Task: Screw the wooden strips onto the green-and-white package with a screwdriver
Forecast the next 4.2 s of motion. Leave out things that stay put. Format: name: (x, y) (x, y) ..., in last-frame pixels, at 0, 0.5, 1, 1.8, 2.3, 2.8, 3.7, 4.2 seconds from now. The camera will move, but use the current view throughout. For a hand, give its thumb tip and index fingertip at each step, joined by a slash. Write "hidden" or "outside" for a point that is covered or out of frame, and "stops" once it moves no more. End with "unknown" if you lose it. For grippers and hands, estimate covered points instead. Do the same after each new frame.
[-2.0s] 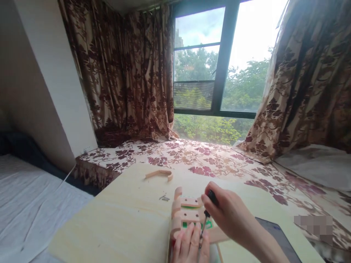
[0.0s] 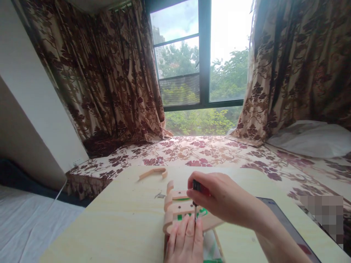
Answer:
black-handled screwdriver: (196, 199) (196, 199) (195, 198) (196, 195) (195, 195) (194, 208) (193, 206) (191, 206)
right hand: (190, 193)/(194, 196) (189, 193)/(196, 198) (191, 192)/(196, 197) (192, 191)/(196, 191) (193, 194)/(193, 194) (203, 206)/(202, 210) (201, 208)/(201, 212) (200, 208)/(198, 213)

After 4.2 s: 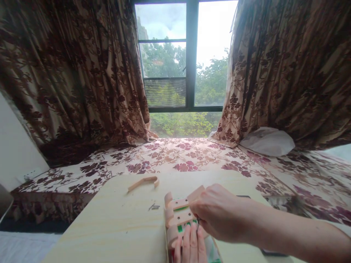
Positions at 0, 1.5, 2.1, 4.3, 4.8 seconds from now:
black-handled screwdriver: (198, 219) (200, 212) (203, 217) (208, 222) (207, 220)
left hand: (194, 239)/(200, 227) (212, 256)/(200, 229) outside/(200, 231) unknown
right hand: (206, 219)/(205, 224) (206, 214)/(204, 217) (210, 219)/(211, 223) (210, 225)/(222, 232) (209, 221)/(219, 229)

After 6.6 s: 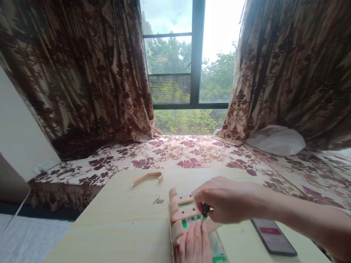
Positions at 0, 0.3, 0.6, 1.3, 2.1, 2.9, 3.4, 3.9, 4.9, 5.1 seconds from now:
left hand: (198, 240)/(203, 225) (207, 250)/(203, 226) (207, 256)/(203, 225) (208, 257)/(204, 227) (207, 254)/(203, 227) (214, 253)/(203, 229) (216, 254)/(203, 226) (213, 253)/(203, 227) (208, 257)/(205, 229) (207, 256)/(204, 228)
right hand: (216, 212)/(204, 216) (213, 212)/(203, 215) (208, 209)/(201, 209) (209, 209)/(207, 212) (212, 212)/(209, 215) (206, 215)/(208, 217) (205, 209)/(205, 209) (208, 212)/(209, 212) (208, 220)/(206, 221) (209, 218)/(206, 216)

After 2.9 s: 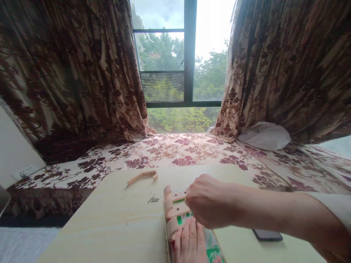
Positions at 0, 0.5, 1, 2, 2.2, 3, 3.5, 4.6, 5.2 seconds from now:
black-handled screwdriver: (197, 208) (196, 205) (197, 209) (199, 212) (199, 212) (199, 212) (198, 216) (198, 216) hidden
left hand: (208, 247)/(198, 224) (211, 247)/(198, 222) (207, 247)/(198, 223) (203, 251)/(199, 224) (202, 250)/(199, 224) (204, 254)/(200, 223) (207, 252)/(199, 224) (211, 249)/(200, 225) (213, 251)/(201, 224)
right hand: (200, 211)/(202, 213) (199, 205)/(199, 205) (202, 208)/(203, 207) (202, 215)/(200, 216) (203, 213)/(200, 212) (205, 210)/(203, 214) stops

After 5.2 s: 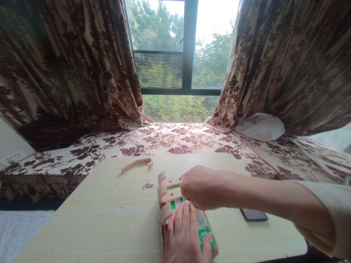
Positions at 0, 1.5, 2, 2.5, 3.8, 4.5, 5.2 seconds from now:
black-handled screwdriver: hidden (193, 196) (193, 201) (198, 195) (193, 188) (188, 186) (194, 187)
right hand: (196, 198)/(194, 200) (199, 197)/(204, 200) (202, 202)/(207, 202) (205, 192)/(209, 199) (198, 188)/(185, 187) (185, 186)/(174, 180) (193, 184)/(185, 179)

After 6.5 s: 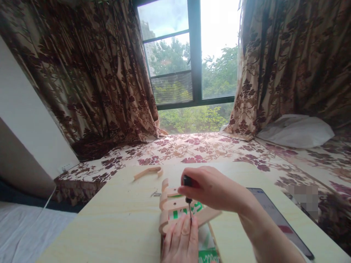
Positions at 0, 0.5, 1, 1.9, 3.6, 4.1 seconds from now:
left hand: (197, 246)/(194, 221) (188, 239)/(195, 220) unknown

